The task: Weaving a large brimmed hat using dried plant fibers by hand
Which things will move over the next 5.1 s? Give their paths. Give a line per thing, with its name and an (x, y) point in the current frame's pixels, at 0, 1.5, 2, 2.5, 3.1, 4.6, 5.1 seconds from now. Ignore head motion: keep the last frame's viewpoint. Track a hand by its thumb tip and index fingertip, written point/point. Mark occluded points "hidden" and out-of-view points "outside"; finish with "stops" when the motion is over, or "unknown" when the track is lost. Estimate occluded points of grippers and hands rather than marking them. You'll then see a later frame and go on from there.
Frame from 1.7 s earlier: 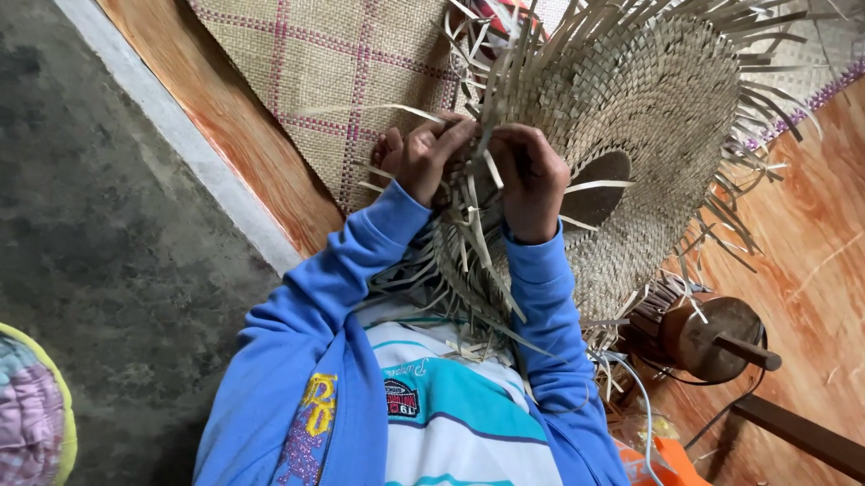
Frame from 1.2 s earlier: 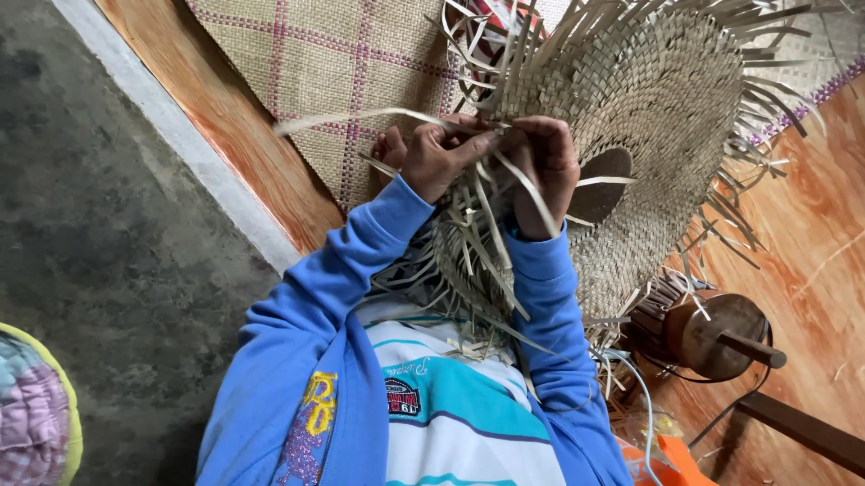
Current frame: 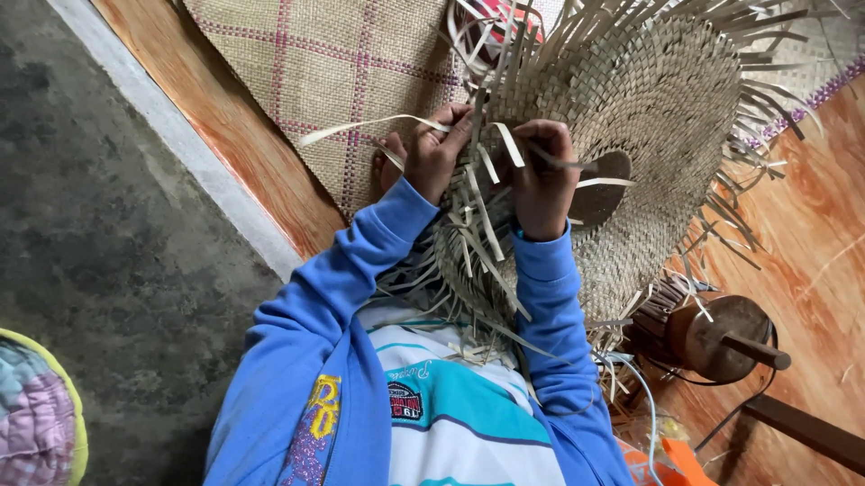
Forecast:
left hand: (474, 114)/(482, 116) (485, 126)/(477, 119) (495, 106)/(489, 117) (502, 124)/(501, 118) (487, 117)/(483, 121) (507, 128)/(496, 118) (481, 116)/(475, 111)
right hand: (520, 134)/(527, 132) (495, 145)/(505, 125) (530, 130)/(525, 120) (523, 128)/(523, 125) (497, 140)/(500, 157) (496, 140)/(522, 95) (555, 252)/(548, 223)

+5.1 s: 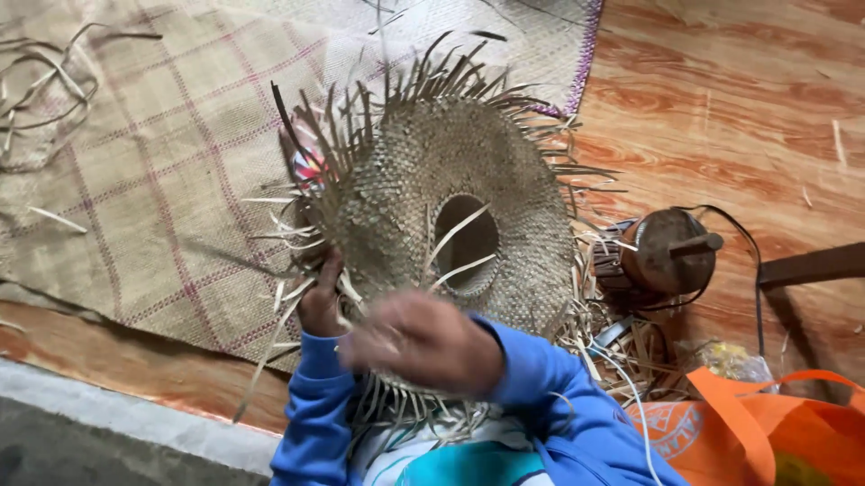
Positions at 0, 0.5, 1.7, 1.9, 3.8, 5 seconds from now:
unfinished woven straw hat: (457, 239) (455, 248) (406, 269) (415, 266) (437, 254) (429, 258)
left hand: (341, 266)/(338, 263) (327, 283)/(325, 278) (334, 307)/(316, 293) (318, 303)/(327, 297) (353, 275)/(333, 263) (341, 263)/(328, 266)
right hand: (373, 358)/(352, 344) outside (330, 326)/(312, 312) (319, 306)/(308, 309) (358, 260)/(355, 254) (343, 291)/(331, 284)

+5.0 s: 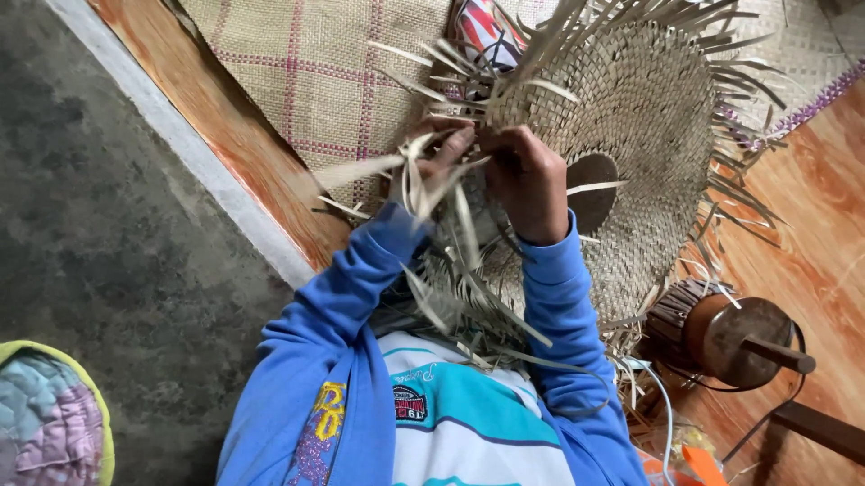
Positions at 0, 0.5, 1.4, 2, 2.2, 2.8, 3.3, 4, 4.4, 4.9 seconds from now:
left hand: (482, 128)/(466, 122) (481, 124)/(480, 111) (484, 140)/(489, 129) (498, 133)/(487, 125) (488, 129)/(482, 123) (501, 137)/(508, 131) (464, 136)/(486, 113) (506, 129)/(510, 115) (500, 120)/(506, 108) (504, 110)/(508, 101)
right hand: (483, 156)/(484, 142) (544, 122)/(538, 120) (515, 130)/(530, 120) (481, 153)/(492, 110) (483, 149)/(493, 129) (525, 128)/(531, 118) (489, 151)/(515, 96) (497, 137)/(506, 108) (508, 130)/(505, 128) (502, 128)/(523, 103)

